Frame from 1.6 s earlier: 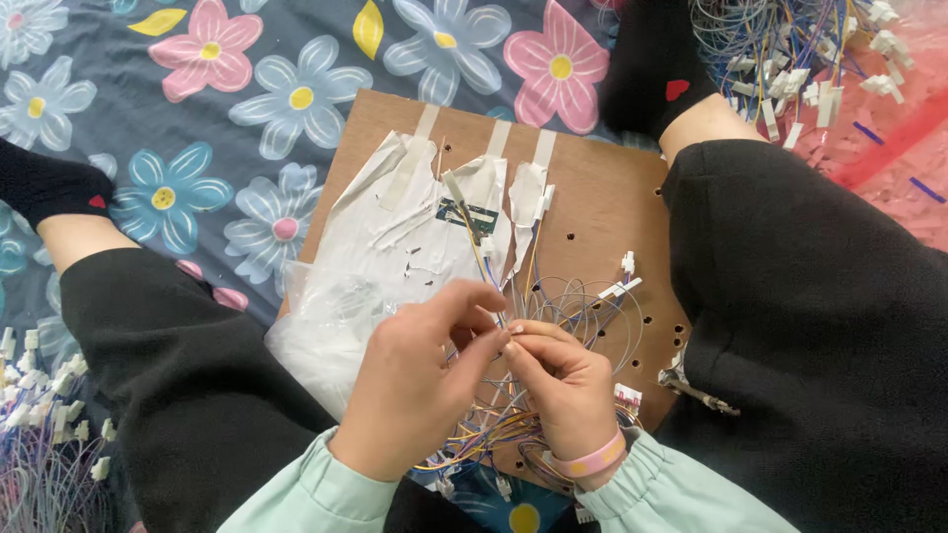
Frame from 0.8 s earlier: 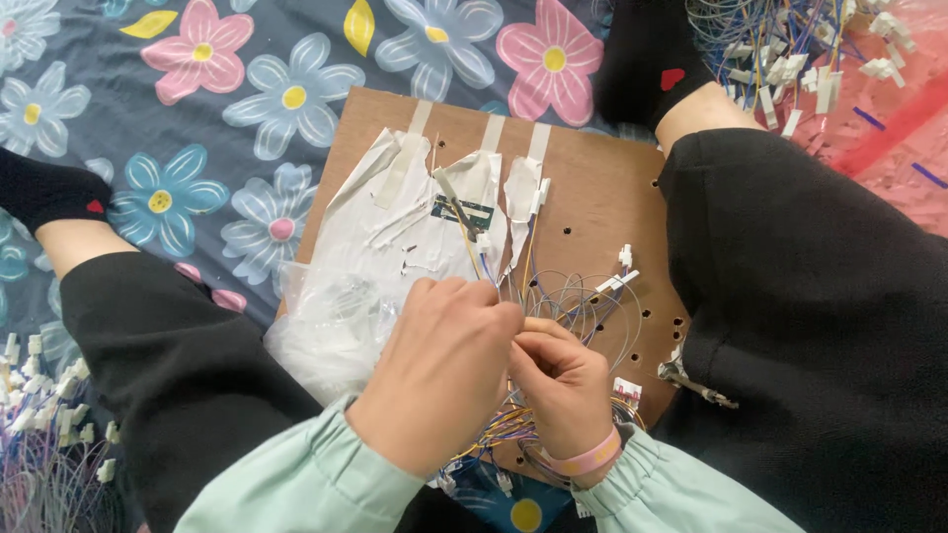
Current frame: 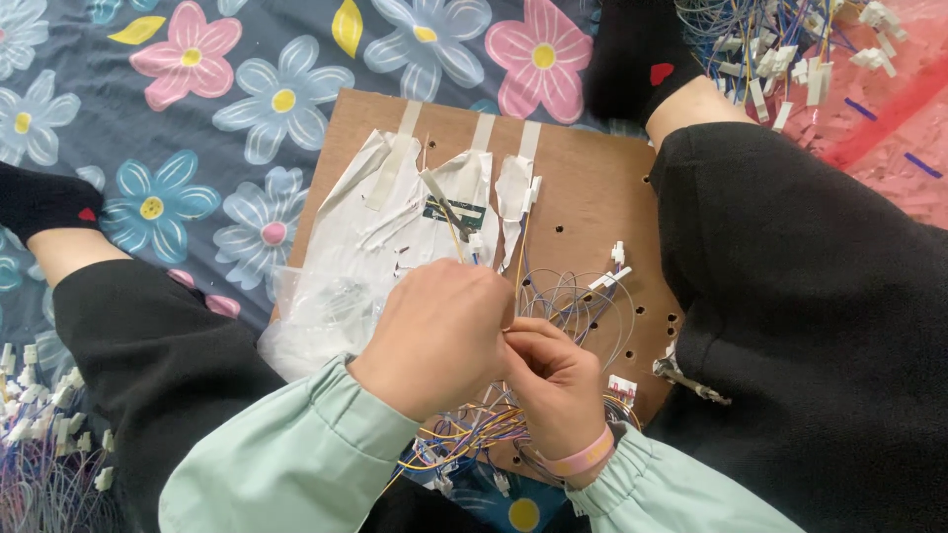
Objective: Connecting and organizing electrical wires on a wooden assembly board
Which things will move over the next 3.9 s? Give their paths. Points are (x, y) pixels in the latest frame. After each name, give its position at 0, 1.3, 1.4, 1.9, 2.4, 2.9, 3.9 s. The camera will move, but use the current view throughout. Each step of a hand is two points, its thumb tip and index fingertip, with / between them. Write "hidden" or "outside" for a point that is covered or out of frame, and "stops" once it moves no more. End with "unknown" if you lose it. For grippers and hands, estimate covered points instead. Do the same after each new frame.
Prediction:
multicolored wire harness with white connectors: (501, 391) (499, 386) (500, 388) (512, 388) (527, 389) (538, 396) (498, 395)
left hand: (492, 335)/(481, 333) (498, 317)/(493, 304) (501, 314)/(493, 297) (505, 308)/(495, 308) (518, 324)/(515, 324) (510, 320)/(528, 310) (504, 300)/(487, 314)
right hand: (490, 354)/(486, 342) (497, 355)/(492, 335) (500, 354)/(494, 337) (507, 346)/(500, 347) (501, 348)/(501, 344) (520, 350)/(519, 375) (502, 365)/(498, 350)

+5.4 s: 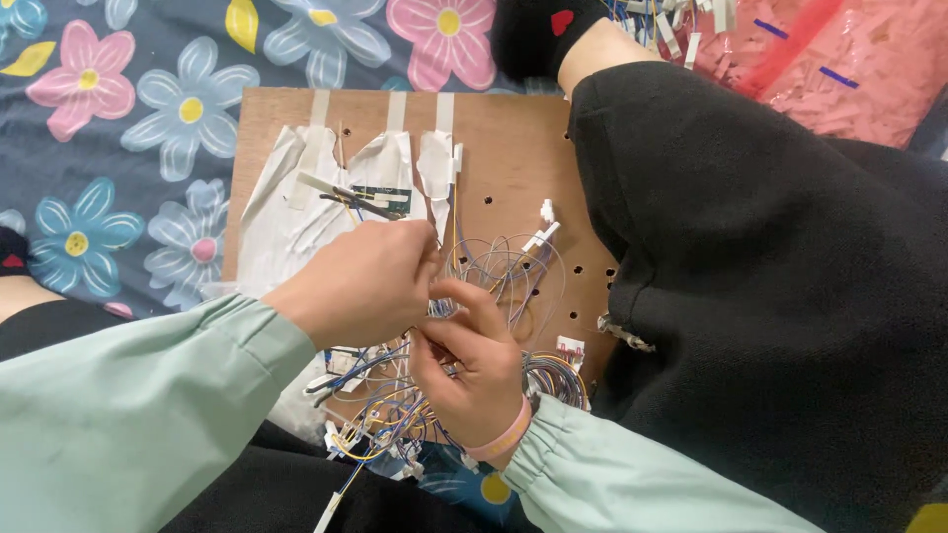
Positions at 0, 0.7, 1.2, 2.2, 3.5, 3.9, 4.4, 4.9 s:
multicolored wire harness with white connectors: (437, 355) (435, 355) (421, 370) (418, 384) (431, 379) stops
left hand: (429, 265)/(411, 275) (429, 266)/(413, 271) (428, 249)/(424, 254) (424, 245)/(418, 270) (461, 250)/(457, 266) (460, 253)/(458, 262) (458, 248)/(454, 269) (440, 254)/(458, 253)
right hand: (415, 341)/(412, 330) (418, 341)/(415, 324) (411, 341)/(406, 328) (403, 340)/(403, 347) (419, 314)/(427, 313) (424, 320)/(434, 309) (426, 325)/(431, 308) (411, 317)/(419, 318)

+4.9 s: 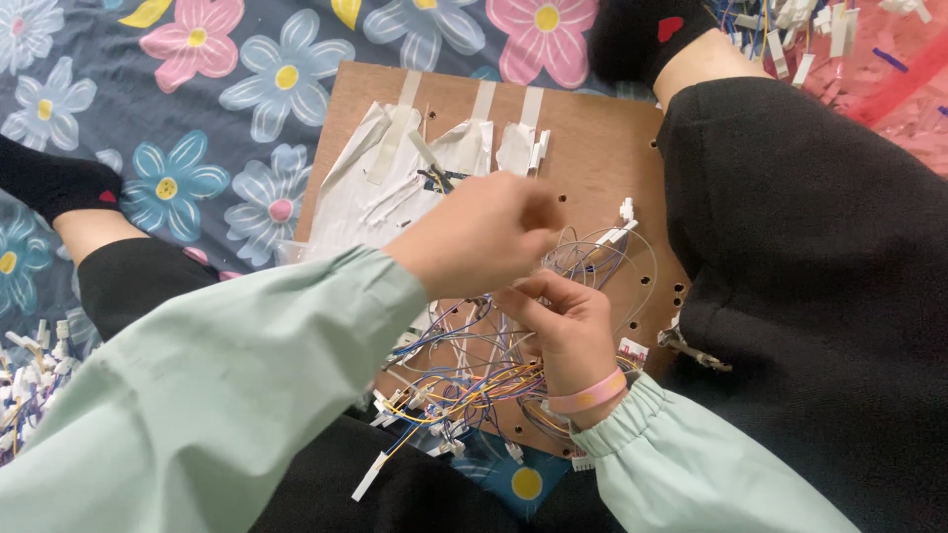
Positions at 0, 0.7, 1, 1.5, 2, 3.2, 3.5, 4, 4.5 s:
left hand: (539, 235)/(551, 238) (527, 264)/(522, 273) (527, 252)/(524, 270) (506, 233)/(513, 241) (369, 354)/(387, 350) (407, 188)/(409, 189) (387, 197)/(393, 181) (497, 313)/(492, 319) (500, 310)/(504, 311)
right hand: (494, 294)/(502, 296) (492, 294)/(502, 293) (497, 302)/(503, 297) (490, 294)/(494, 294) (487, 292)/(479, 287) (502, 289)/(510, 296) (514, 275)/(498, 279) (521, 273)/(493, 266) (519, 275)/(488, 280)

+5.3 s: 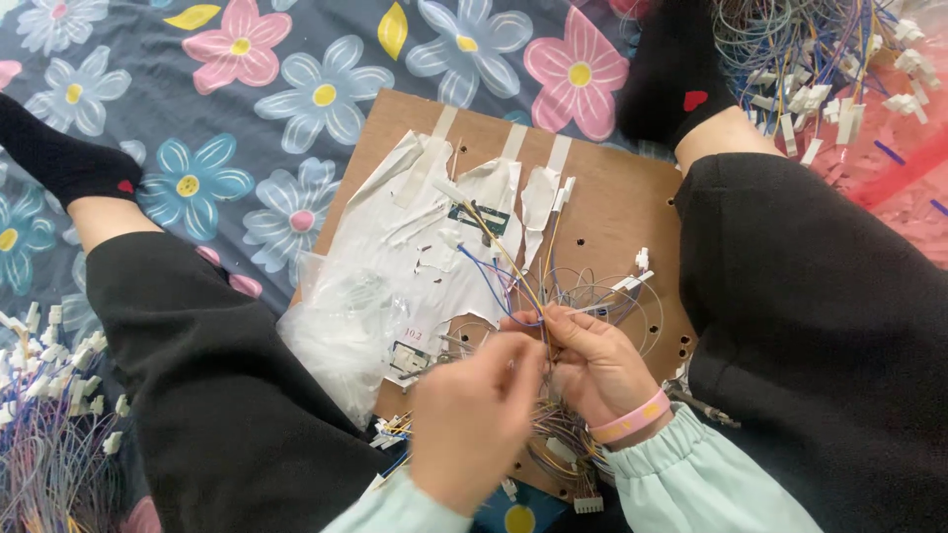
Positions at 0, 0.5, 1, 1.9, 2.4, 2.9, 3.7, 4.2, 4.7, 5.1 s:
multicolored wire harness with white connectors: (541, 382) (520, 379) (519, 379) (561, 377) (574, 381) (542, 375) (596, 405) (550, 416) (547, 403) (533, 404)
left hand: (533, 358)/(532, 364) (478, 233)/(483, 247) (482, 233)/(485, 245) (578, 309)/(569, 312) (597, 309)/(593, 315) (498, 268)/(488, 301) unknown
right hand: (555, 314)/(534, 318) (544, 323)/(529, 319) (532, 329)/(521, 328) (548, 339)/(541, 329) (548, 331)/(549, 332) (548, 324)/(540, 320) (506, 488)/(498, 484) (645, 343)/(614, 314) (594, 394)/(586, 384) (615, 436)/(590, 406)

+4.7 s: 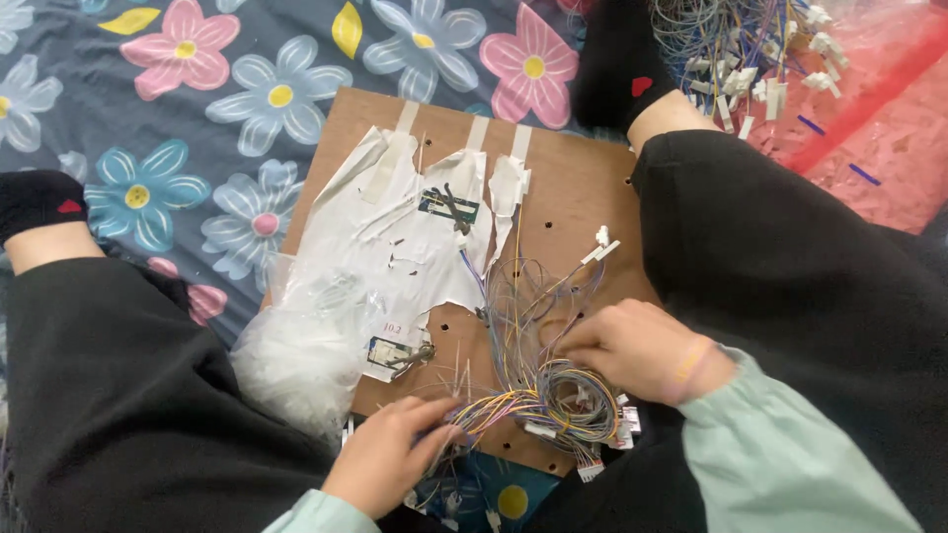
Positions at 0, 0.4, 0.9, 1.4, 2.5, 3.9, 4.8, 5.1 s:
multicolored wire harness with white connectors: (530, 378) (525, 370) (531, 376) (541, 351) (504, 367) (504, 367) (509, 359) (529, 374)
left hand: (453, 435)/(455, 410) (438, 301)/(441, 298) (443, 251)/(448, 257) (528, 297)/(532, 275) (402, 372)/(430, 339) (372, 405)/(372, 385) (455, 314)/(467, 306) (462, 350)/(473, 333)
right hand: (574, 362)/(565, 355) (602, 388)/(577, 365) (550, 311)/(500, 267) (617, 261)/(589, 190) (493, 335)/(482, 344) (486, 339)/(478, 327) (503, 342)/(498, 334) (518, 348)/(499, 336)

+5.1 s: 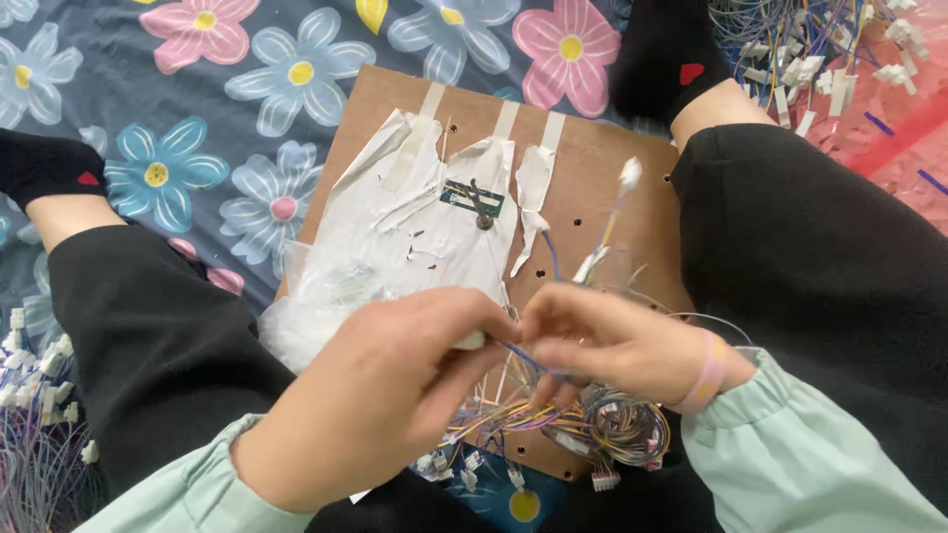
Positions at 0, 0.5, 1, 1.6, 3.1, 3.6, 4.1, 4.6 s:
multicolored wire harness with white connectors: (560, 388) (553, 359) (539, 360) (540, 364) (565, 359) (573, 363) (584, 363) (592, 360)
left hand: (486, 361)/(499, 344) (419, 376)/(427, 348) (408, 382)/(408, 347) (411, 377)/(412, 341) (577, 265)/(549, 291) (570, 293)/(551, 298) (577, 289)/(588, 287) (581, 292)/(597, 280)
right hand: (548, 352)/(528, 338) (528, 318)/(525, 306) (521, 321)/(510, 300) (522, 324)/(507, 310) (569, 311)/(554, 297) (616, 292)/(603, 287) (623, 275)/(647, 237) (609, 259)/(617, 239)

